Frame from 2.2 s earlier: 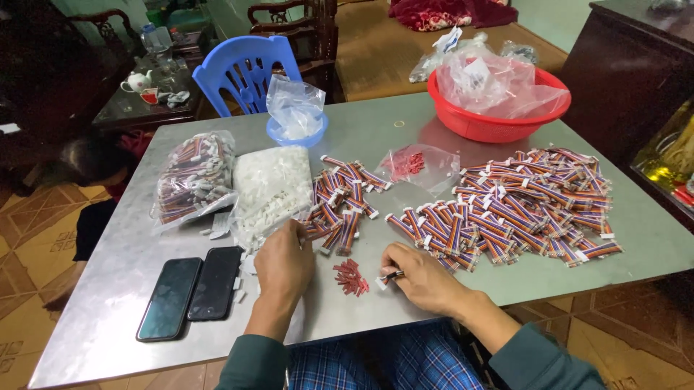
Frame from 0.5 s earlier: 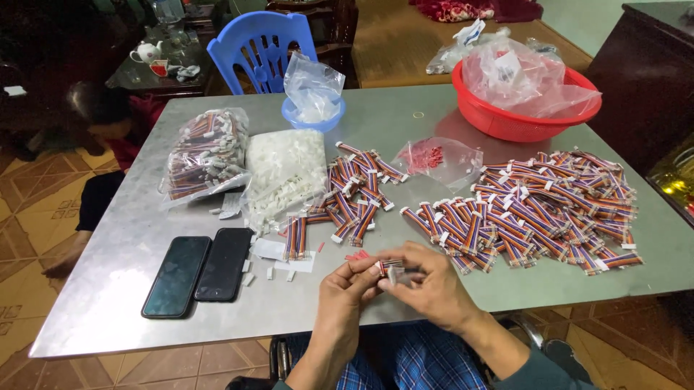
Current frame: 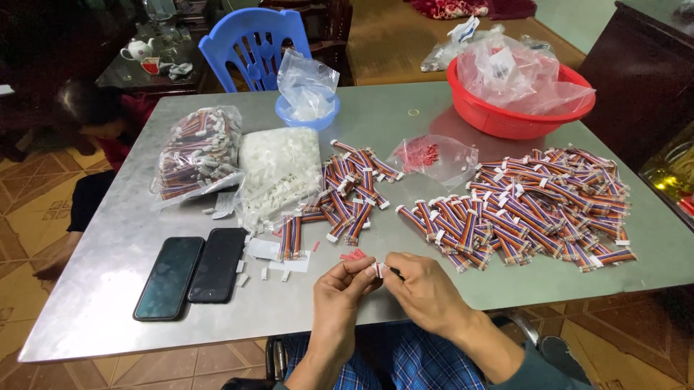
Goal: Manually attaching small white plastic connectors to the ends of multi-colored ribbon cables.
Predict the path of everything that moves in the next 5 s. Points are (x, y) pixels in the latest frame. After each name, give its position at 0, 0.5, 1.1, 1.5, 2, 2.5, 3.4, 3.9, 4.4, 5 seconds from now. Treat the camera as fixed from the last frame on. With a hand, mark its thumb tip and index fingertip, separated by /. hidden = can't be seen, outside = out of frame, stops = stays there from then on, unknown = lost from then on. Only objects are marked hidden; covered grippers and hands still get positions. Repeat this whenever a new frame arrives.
small black tool with white tip: (390, 271) (399, 256) (412, 264) (402, 278) (449, 233) (441, 235) (402, 242) (391, 252) (402, 239) (402, 268)
multi-colored ribbon cable: (381, 270) (384, 263) (382, 269) (375, 279) (458, 210) hidden hidden hidden hidden hidden
multi-colored ribbon cable: hidden hidden hidden hidden hidden (309, 212) (332, 228) (340, 234) (357, 236) (368, 254)
left hand: (375, 269)/(375, 259) (365, 264)/(365, 255) (358, 253)/(372, 270) (353, 254)/(360, 287) (337, 238)/(337, 223) (320, 235)/(324, 231) (305, 242)/(304, 235) (315, 246)/(316, 239) (331, 249)/(331, 243) (351, 258)/(352, 247)
right hand: (384, 268)/(402, 285) (383, 290)/(392, 258) (391, 272)/(395, 288) (384, 286)/(390, 297) (450, 236)/(449, 229) (443, 242)/(426, 228) (406, 247)/(384, 246) (395, 256)/(385, 255) (388, 248)/(386, 247) (378, 267)/(374, 244)

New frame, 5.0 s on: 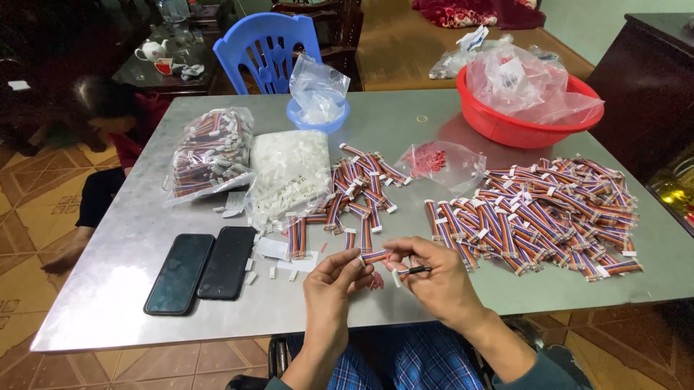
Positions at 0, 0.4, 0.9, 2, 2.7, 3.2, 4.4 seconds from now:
small black tool with white tip: (410, 272) (402, 279) (397, 267) (470, 231) (420, 248) (413, 272) (395, 271)
multi-colored ribbon cable: (376, 257) (383, 270) (379, 269) (471, 215) hidden hidden hidden
multi-colored ribbon cable: (349, 241) (349, 241) (349, 241) (355, 241) (360, 247) (382, 245) (380, 269)
left hand: (359, 260)/(359, 250) (374, 267)/(376, 257) (373, 266)/(375, 258) (356, 241)/(340, 237) (356, 236)/(361, 230) (370, 267)/(363, 258) (369, 269)/(370, 261)
right hand: (386, 270)/(383, 247) (387, 278)/(375, 261) (390, 271)/(389, 278) (471, 239)/(468, 207) (426, 253)/(407, 246) (397, 269)/(392, 247) (385, 268)/(404, 285)

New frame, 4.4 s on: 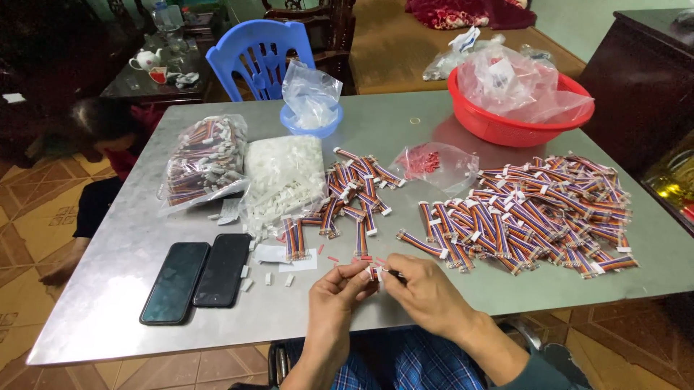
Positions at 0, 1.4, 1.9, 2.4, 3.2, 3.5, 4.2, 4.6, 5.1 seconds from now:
small black tool with white tip: (393, 274) (410, 257) (397, 269) (410, 262) (421, 260) (413, 278) (393, 293) (395, 274) (386, 277)
multi-colored ribbon cable: (361, 237) (363, 229) (358, 225) (351, 235) (373, 234) (377, 261) (382, 281) (380, 273) (379, 271)
left hand: (367, 273)/(368, 265) (363, 239)/(352, 244) (359, 232)/(351, 234) (352, 248)/(354, 216) (355, 251)/(364, 246) (366, 270)/(362, 259) (372, 272)/(378, 267) stops
right hand: (383, 272)/(403, 288) (416, 266)/(399, 254) (400, 263)/(399, 266) (406, 260)/(399, 257) (405, 264)/(396, 253) (398, 272)/(390, 252) (381, 285)/(369, 264) (387, 274)/(402, 291) (381, 278)/(392, 286)

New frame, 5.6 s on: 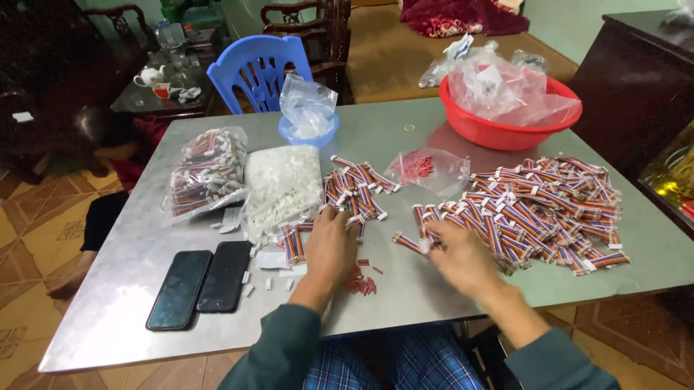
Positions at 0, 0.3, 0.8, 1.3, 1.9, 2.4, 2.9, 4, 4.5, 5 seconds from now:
small black tool with white tip: (432, 244) (387, 270) (410, 255) (414, 270) (389, 290) (397, 287) (391, 274) (419, 265) (392, 264) (378, 272)
multi-colored ribbon cable: (351, 222) (353, 222) (339, 221) (357, 239) (370, 274) (381, 277) (372, 273) hidden hidden hidden
multi-colored ribbon cable: (295, 244) (295, 244) (295, 244) (295, 244) (295, 244) (295, 244) (295, 244) (295, 244) (301, 240) (307, 236)
white paper slip: (294, 269) (294, 269) (294, 269) (294, 269) (294, 269) (294, 269) (294, 269) (294, 269) (338, 257) (337, 257)
creased white paper slip: (271, 260) (271, 260) (271, 260) (271, 260) (271, 260) (271, 260) (271, 260) (271, 260) (292, 262) (310, 264)
left hand: (355, 229)/(351, 217) (350, 227)/(348, 221) (343, 226)/(349, 224) (346, 269)/(348, 258) (362, 274)/(364, 263) (370, 277)/(376, 265) (364, 271)/(366, 263) (364, 271)/(364, 257) (327, 249)/(317, 252) (291, 238)/(299, 226)
right hand: (432, 255)/(420, 237) (393, 274)/(382, 268) (415, 263)/(393, 251) (395, 270)/(389, 258) (380, 278)/(367, 263) (373, 285)/(368, 267) (381, 285)/(378, 273) (422, 270)/(409, 264) (395, 271)/(382, 264) (380, 262)/(382, 265)

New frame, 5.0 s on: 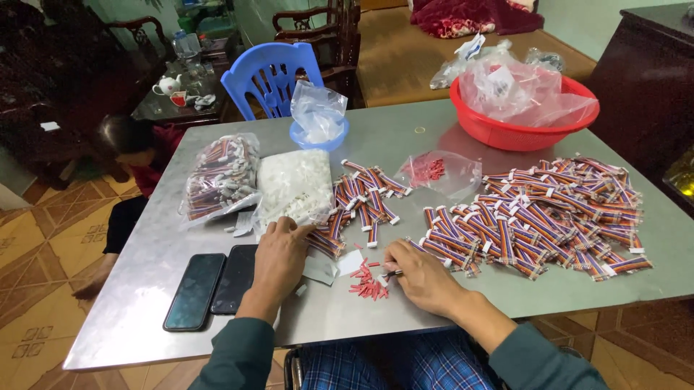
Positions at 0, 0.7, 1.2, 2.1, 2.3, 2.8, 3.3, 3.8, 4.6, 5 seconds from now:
small black tool with white tip: (388, 276) (413, 270) (422, 272) (400, 297) (403, 298) (400, 281) (391, 285) (441, 250) (363, 247) (377, 244)
multi-colored ribbon cable: (317, 241) (332, 235) (331, 237) (382, 282) (385, 286) (379, 282) (381, 279) (414, 245) hidden hidden
multi-colored ribbon cable: hidden (323, 237) (323, 237) (323, 237) (323, 237) (323, 237) (323, 237) (323, 237) (319, 235) (307, 247)
left hand: (301, 243)/(310, 230) (311, 252)/(317, 247) (323, 257)/(331, 243) (373, 281)/(375, 271) (376, 282)/(379, 276) (372, 281)/(371, 274) (380, 281)/(380, 274) (344, 268)/(351, 244) (316, 263)/(314, 254) (314, 260)/(311, 253)
right hand: (390, 267)/(392, 270) (415, 276)/(397, 268) (417, 277)/(400, 255) (387, 286)/(378, 272) (382, 292)/(379, 277) (393, 294)/(390, 282) (385, 283)/(397, 295) (428, 253)/(435, 259) (371, 248)/(359, 245) (386, 250)/(366, 245)

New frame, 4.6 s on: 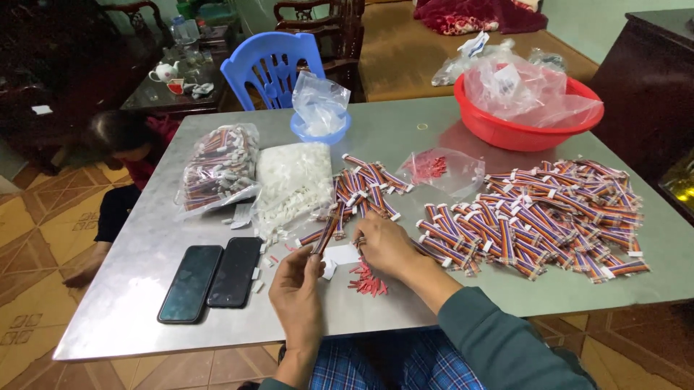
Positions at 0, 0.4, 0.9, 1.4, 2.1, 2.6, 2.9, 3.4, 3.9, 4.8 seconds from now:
small black tool with white tip: (361, 243) (376, 241) (403, 278) (396, 284) (393, 276) (396, 278) (445, 231) (364, 256) (390, 247) (391, 292)
multi-colored ribbon cable: (327, 232) (314, 244) (366, 252) (369, 271) (373, 269) (387, 271) (447, 217) hidden hidden hidden
multi-colored ribbon cable: (311, 237) (311, 237) (311, 237) (311, 237) (311, 237) (311, 237) (316, 234) (320, 230) (323, 233) (378, 282)
left hand: (314, 258)/(312, 249) (312, 255)/(309, 247) (353, 267)/(352, 256) (372, 273)/(376, 262) (374, 274)/(374, 265) (374, 278)/(375, 268) (304, 243)/(303, 234) (296, 233)/(299, 226) (309, 241)/(308, 228) (372, 274)/(377, 266)
right hand: (369, 243)/(357, 241) (385, 247)/(365, 241) (383, 272)/(376, 263) (383, 282)/(371, 267) (384, 274)/(402, 288) (379, 299)/(383, 259) (441, 239)/(442, 210) (369, 260)/(361, 256) (388, 247)/(375, 243) (379, 284)/(366, 265)

